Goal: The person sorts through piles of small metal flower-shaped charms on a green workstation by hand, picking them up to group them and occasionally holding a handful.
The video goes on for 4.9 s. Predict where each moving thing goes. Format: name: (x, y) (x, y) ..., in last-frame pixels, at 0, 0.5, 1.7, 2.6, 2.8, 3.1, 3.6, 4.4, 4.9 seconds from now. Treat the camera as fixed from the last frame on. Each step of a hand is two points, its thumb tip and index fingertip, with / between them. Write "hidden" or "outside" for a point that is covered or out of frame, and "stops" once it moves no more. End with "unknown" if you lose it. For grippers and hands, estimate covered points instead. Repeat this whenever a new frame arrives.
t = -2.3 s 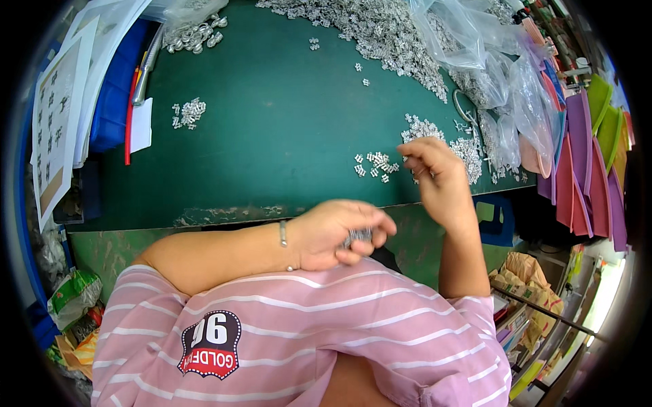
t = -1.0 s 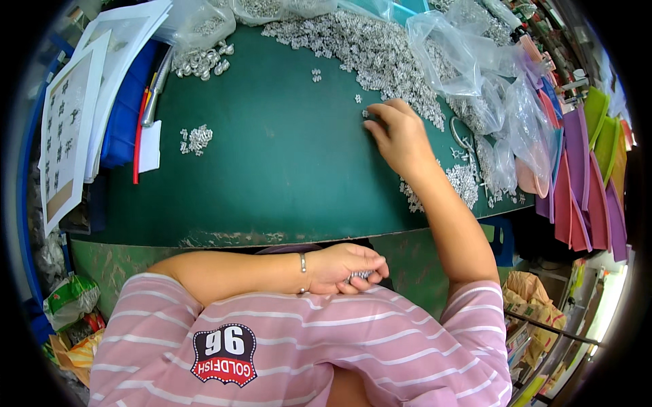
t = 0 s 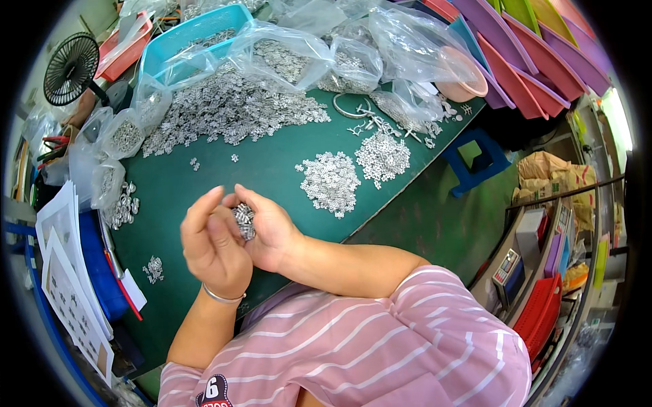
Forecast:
small handful of metal charms: (243, 220) (464, 100) hidden hidden hidden hidden hidden hidden hidden
bunch of silver flower charms: (330, 182) (330, 182) (330, 182) (330, 182) (330, 182) (330, 182) (330, 182) (313, 174) (282, 173)
left hand: (212, 212)/(216, 187) (187, 206)/(195, 187) (220, 196)/(224, 181) (135, 269)/(135, 255) (148, 280)/(147, 266) (158, 276)/(157, 262) (190, 241)/(193, 230) (260, 195)/(268, 187) (241, 190)/(262, 172)
right hand: (242, 182)/(230, 200) (478, 74)/(467, 91) (317, 179)/(319, 145) (255, 280)/(249, 275) (248, 281)/(242, 275) (266, 284)/(258, 278) (437, 108)/(437, 104) (293, 197)/(295, 187) (271, 134)/(264, 144)

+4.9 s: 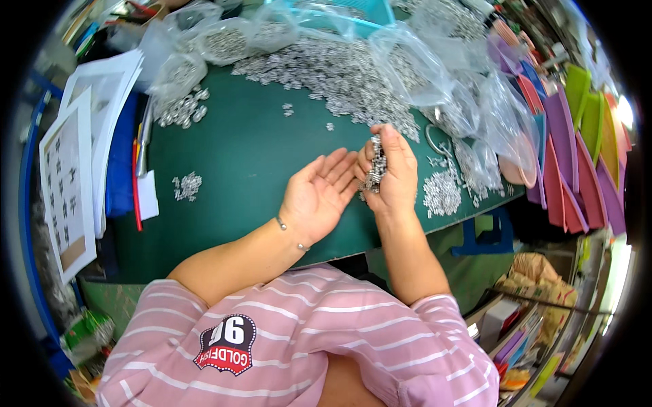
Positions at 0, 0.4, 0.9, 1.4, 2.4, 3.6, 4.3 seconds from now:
bunch of silver flower charms: (376, 165) (378, 152) (397, 140) (323, 169) (324, 169) (380, 74) hidden
left hand: (323, 157)/(347, 152) (313, 146)/(341, 135) (312, 144)/(337, 131) (311, 142)/(334, 129) (310, 143)/(328, 131) (376, 57)/(391, 50) (343, 135)/(342, 131)
right hand: (387, 129)/(375, 132) (403, 112)/(386, 121) (428, 101)/(399, 113) (412, 101)/(389, 121) (398, 108)/(378, 120) (447, 95)/(445, 94) (401, 204)/(412, 178)

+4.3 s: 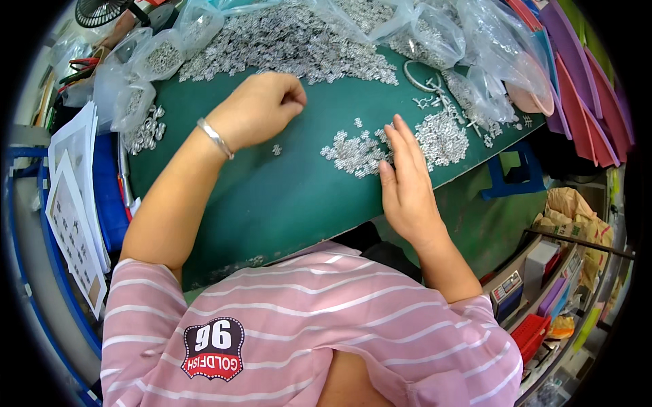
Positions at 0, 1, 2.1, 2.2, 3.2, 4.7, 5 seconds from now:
handful of silver flower charms: (357, 153) hidden (364, 226) (364, 227) (311, 149) (324, 152) (390, 42)
left hand: (297, 103)/(297, 98) (327, 171)/(334, 165) (353, 202)/(372, 199) (352, 203)/(371, 200) (274, 99)/(299, 122) (212, 85)/(242, 60) (202, 81)/(222, 66)
right hand: (387, 162)/(392, 128) (326, 162)/(324, 134) (363, 175)/(358, 160) (355, 180)/(349, 167) (351, 138)/(329, 133) (331, 117)/(313, 117) (382, 14)/(371, 17)

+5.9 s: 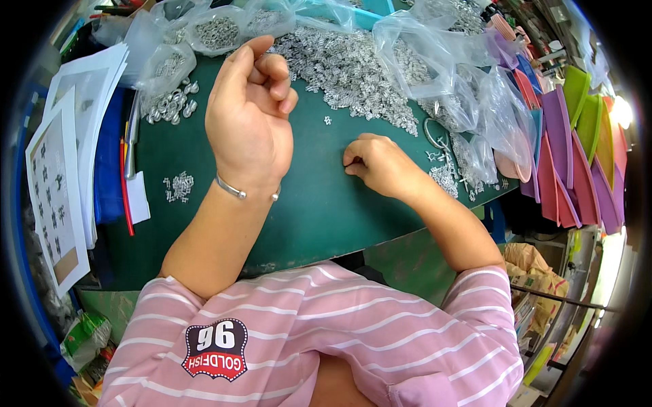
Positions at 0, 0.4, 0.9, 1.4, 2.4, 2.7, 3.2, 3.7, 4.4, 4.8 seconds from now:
bunch of small silver charms: (444, 180) (444, 180) (444, 180) (444, 180) (419, 185) (421, 153) (361, 151) (387, 125) (320, 156) (317, 153)
single silver flower charm: (350, 180) (352, 168) (353, 160) (471, 118) hidden hidden hidden hidden hidden hidden
left hand: (239, 54)/(268, 42) (248, 54)/(273, 41) (250, 53)/(272, 42) (245, 54)/(267, 44) (311, 103)/(327, 101) (323, 142)/(341, 137) (313, 130)/(339, 122) (311, 127)/(338, 112) (313, 126)/(333, 112) (310, 124)/(329, 112)
right hand: (355, 166)/(351, 157) (356, 172)/(355, 145) (359, 165)/(359, 150) (474, 119)/(471, 111) (400, 175)/(407, 172) (408, 143)/(407, 143) (389, 119)/(370, 122) (418, 93)/(395, 94) (422, 109)/(399, 107) (401, 121)/(399, 106)

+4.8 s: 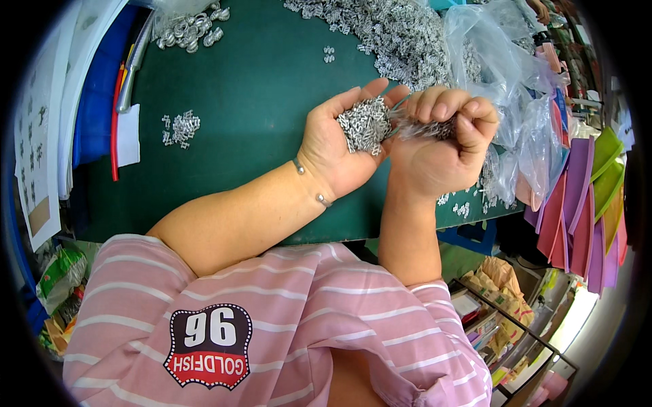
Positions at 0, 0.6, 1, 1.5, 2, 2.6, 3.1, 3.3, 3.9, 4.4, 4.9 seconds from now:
bunch of small silver charms: (365, 125) (368, 123) (381, 131) (385, 136) (375, 132) (370, 129) (367, 126) (367, 126) (442, 133) (522, 103) hidden
small cluster of silver charms: (451, 188) (451, 188) (451, 188) (449, 173) (446, 157) (457, 132) (451, 131) hidden hidden hidden hidden
clear plastic bag of charms: (497, 114) (497, 114) (497, 114) (497, 114) (497, 114) (497, 114) (497, 114) (497, 114) (497, 114) (505, 125) (509, 128)
left hand: (359, 89)/(384, 82) (350, 91)/(367, 85) (352, 88)/(360, 93) (355, 90)/(362, 96) (353, 93)/(370, 89) (355, 92)/(381, 89) (352, 89)/(377, 87) (350, 90)/(376, 89) (396, 84)/(412, 78) (513, 73)/(521, 80) (530, 83)/(531, 99)
right hand: (471, 124)/(475, 108) (454, 140)/(484, 131) (451, 192)/(465, 182) (416, 158)/(425, 163) (448, 118)/(447, 140) (502, 97)/(467, 129) (479, 94)/(453, 120) (429, 96)/(410, 123) (520, 136)/(518, 135) (515, 119)/(506, 129) (524, 128)/(515, 131)

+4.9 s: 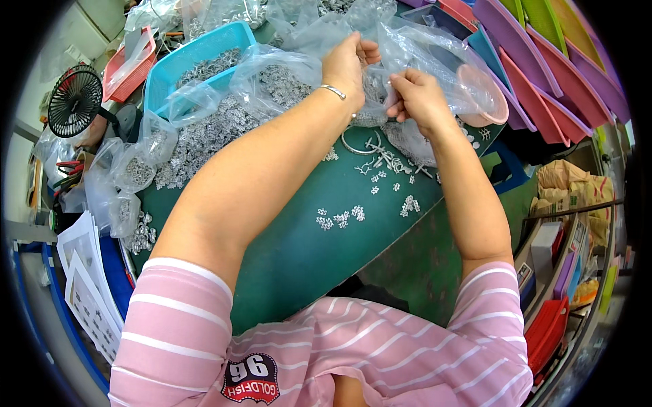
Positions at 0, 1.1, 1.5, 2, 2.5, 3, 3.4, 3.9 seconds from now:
loose group of silver charms: (340, 217) (340, 217) (340, 217) (344, 220) (349, 222) (353, 224) (353, 224) (340, 222)
clear plastic bag of charms: (375, 98) (358, 102) stops
left hand: (353, 34)/(371, 44) (317, 204)/(319, 191) (335, 230)/(341, 200) (283, 202)/(285, 193) (227, 233)/(222, 225) (237, 205)/(235, 198) (270, 206)/(268, 204) (362, 274)/(381, 275)
right hand: (394, 77)/(393, 88) (386, 205)/(379, 191) (406, 201)/(398, 184) (350, 230)/(353, 195) (335, 239)/(329, 229) (356, 169)/(369, 183) (387, 164)/(384, 176) (336, 215)/(332, 206)

